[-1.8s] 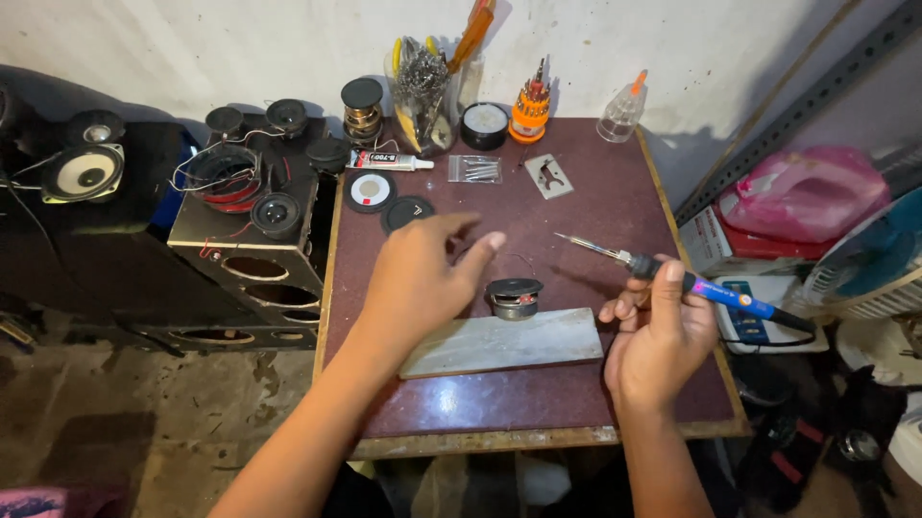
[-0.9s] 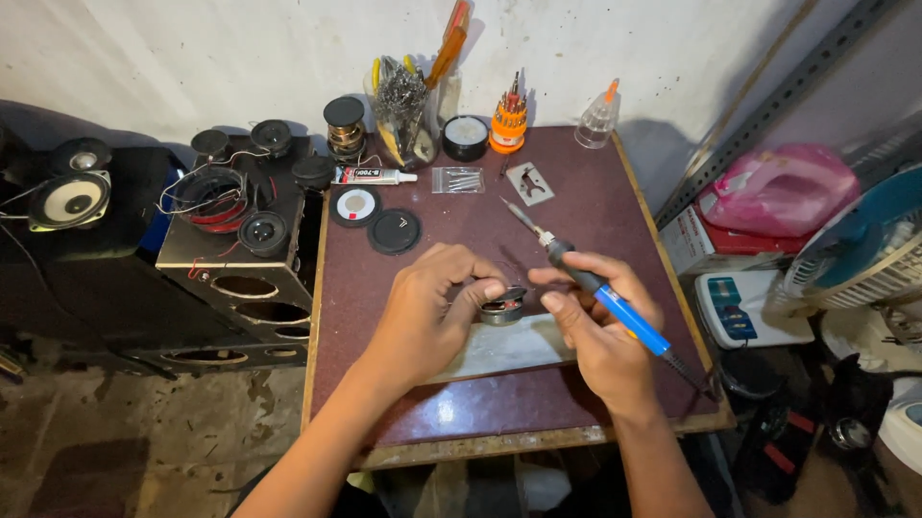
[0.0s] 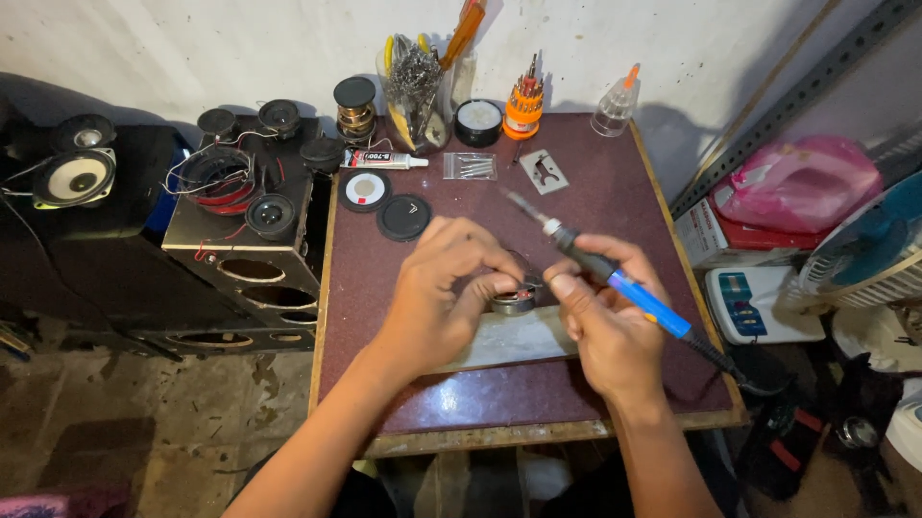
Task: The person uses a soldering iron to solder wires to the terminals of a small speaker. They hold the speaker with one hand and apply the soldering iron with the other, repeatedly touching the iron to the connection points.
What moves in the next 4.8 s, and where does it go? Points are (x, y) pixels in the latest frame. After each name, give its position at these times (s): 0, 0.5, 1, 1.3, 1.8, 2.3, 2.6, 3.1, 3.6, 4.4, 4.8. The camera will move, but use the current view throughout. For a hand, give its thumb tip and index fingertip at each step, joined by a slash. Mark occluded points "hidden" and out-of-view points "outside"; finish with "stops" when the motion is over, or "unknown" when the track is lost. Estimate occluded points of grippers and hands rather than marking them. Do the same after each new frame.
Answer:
blue soldering iron: (612, 276) (675, 264) (651, 217) (595, 94) (550, 78) (555, 73) (593, 60) (658, 122) (698, 250) (690, 259) (690, 258)
left hand: (519, 275)/(522, 276) (491, 280)/(489, 280) (478, 264)/(474, 260) (466, 262)/(460, 258) (459, 262)/(456, 261) (458, 260)/(457, 258) (456, 257)/(456, 253) (466, 259)/(470, 257) (467, 145)/(467, 146) (461, 130)/(467, 130) (480, 120)/(472, 119)
right hand: (558, 278)/(580, 242) (669, 252)/(636, 243) (636, 207)/(620, 203) (575, 87)/(571, 112) (523, 75)/(532, 93) (531, 66)/(535, 92) (578, 44)/(570, 73) (650, 100)/(634, 132) (687, 234)/(662, 233) (675, 243)/(652, 243) (680, 244)/(654, 242)

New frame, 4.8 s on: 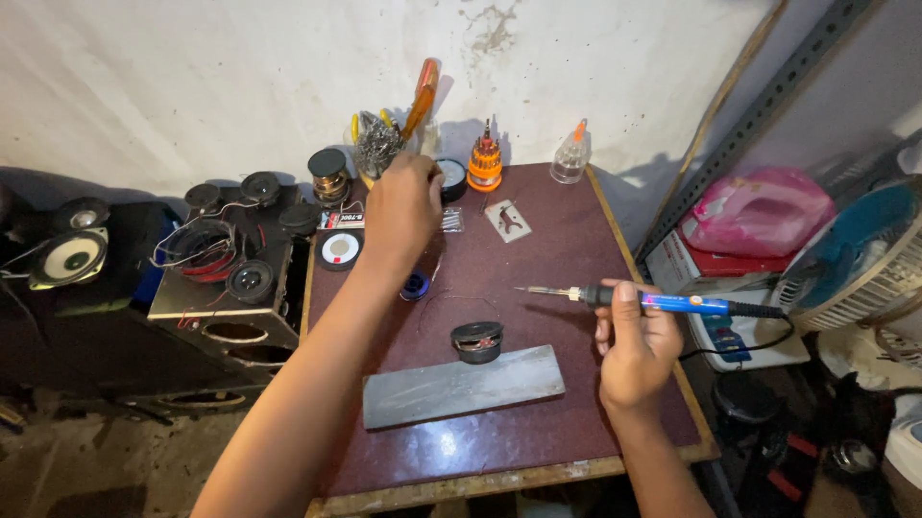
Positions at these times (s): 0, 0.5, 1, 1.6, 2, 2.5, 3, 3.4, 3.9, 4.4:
blue soldering iron: (638, 299) (626, 295) (545, 337) (534, 340) stops
short thin wire: (434, 270) (407, 343) hidden hidden hidden hidden hidden hidden (411, 351) hidden
left hand: (439, 183)/(432, 182) (454, 334)/(455, 326) (464, 345)/(463, 342) (464, 343)/(467, 342) (468, 344)/(469, 342) (465, 346)/(467, 342) (467, 345)/(468, 343) (466, 342)/(469, 341) (453, 341)/(459, 334) (452, 342)/(456, 335)
right hand: (627, 286)/(606, 285) (613, 284)/(598, 274) (512, 330)/(513, 300) (502, 325)/(499, 307) (504, 325)/(502, 306) (504, 323)/(502, 305) (506, 325)/(502, 305) (504, 324)/(503, 304) stops

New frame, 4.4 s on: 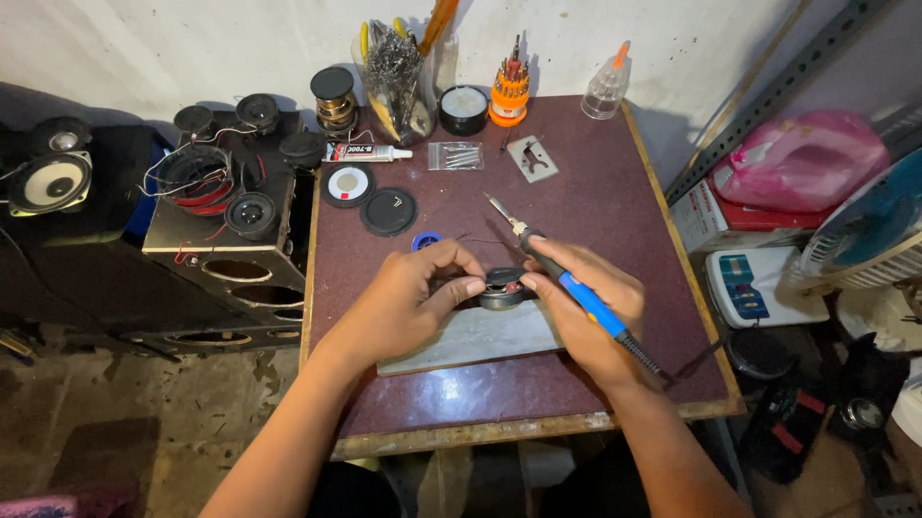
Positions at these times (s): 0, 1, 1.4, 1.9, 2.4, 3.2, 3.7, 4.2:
blue soldering iron: (568, 281) (677, 264) (665, 273) (655, 271) (652, 270) stops
right hand: (528, 271)/(532, 242) (665, 254)/(633, 247) (642, 264)/(618, 263) (628, 262)/(609, 263) (627, 262)/(608, 263) (627, 260)/(608, 262) stops

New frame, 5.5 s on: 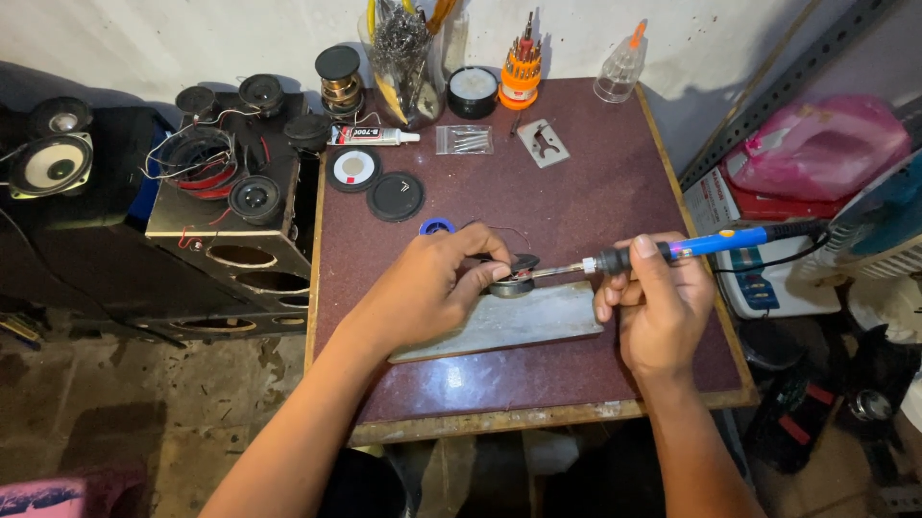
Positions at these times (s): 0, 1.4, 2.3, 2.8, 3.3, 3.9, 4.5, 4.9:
blue soldering iron: (667, 250) (665, 251) (670, 253) (667, 252) (690, 255) (636, 270) (623, 271) (627, 268)
left hand: (499, 273)/(502, 267) (504, 274)/(506, 271) (501, 275)/(501, 268) (506, 275)/(506, 270) (490, 266)/(488, 256) (498, 303)/(503, 263) (485, 257)/(494, 254) (487, 258)/(496, 259)
right hand: (641, 239)/(618, 247) (638, 238)/(617, 247) (647, 242)/(624, 248) (643, 242)/(621, 247) (674, 242)/(652, 226) (598, 257)/(608, 219) (587, 257)/(591, 223) (592, 256)/(599, 221)

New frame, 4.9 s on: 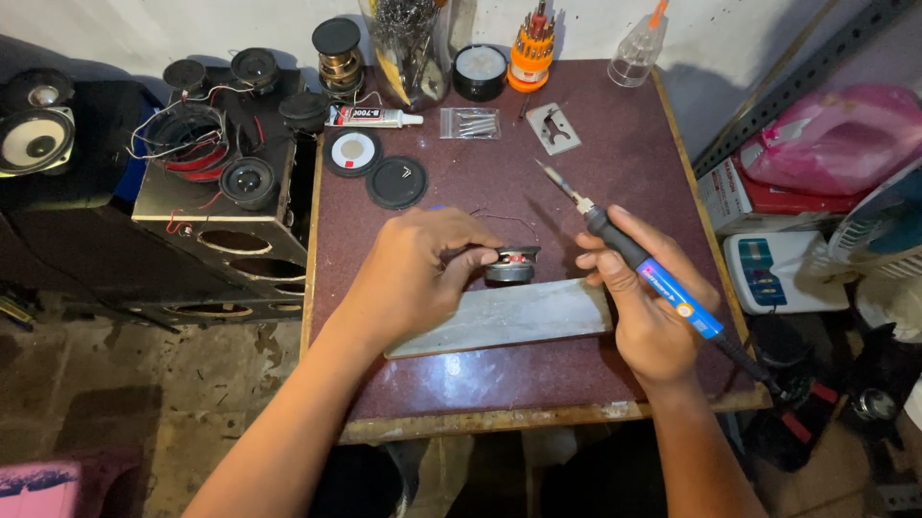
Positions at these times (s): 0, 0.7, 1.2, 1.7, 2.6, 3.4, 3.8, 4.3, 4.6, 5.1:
blue soldering iron: (643, 265) (667, 262) (669, 263) (692, 258) (689, 266) (679, 270) (671, 272) (668, 269) stops
short thin wire: hidden (430, 255) (438, 261) (446, 267) (464, 259) stops
left hand: (493, 251)/(503, 253) (482, 258)/(492, 248) (463, 233)/(489, 231) (472, 278)/(479, 276) (483, 274)/(488, 266) stops
right hand: (605, 251)/(614, 214) (632, 252)/(636, 216) (633, 252)/(636, 215) (666, 252)/(654, 214) (669, 254)/(637, 251) (652, 260)/(626, 257) (643, 262)/(620, 261) (636, 260)/(613, 259) stops

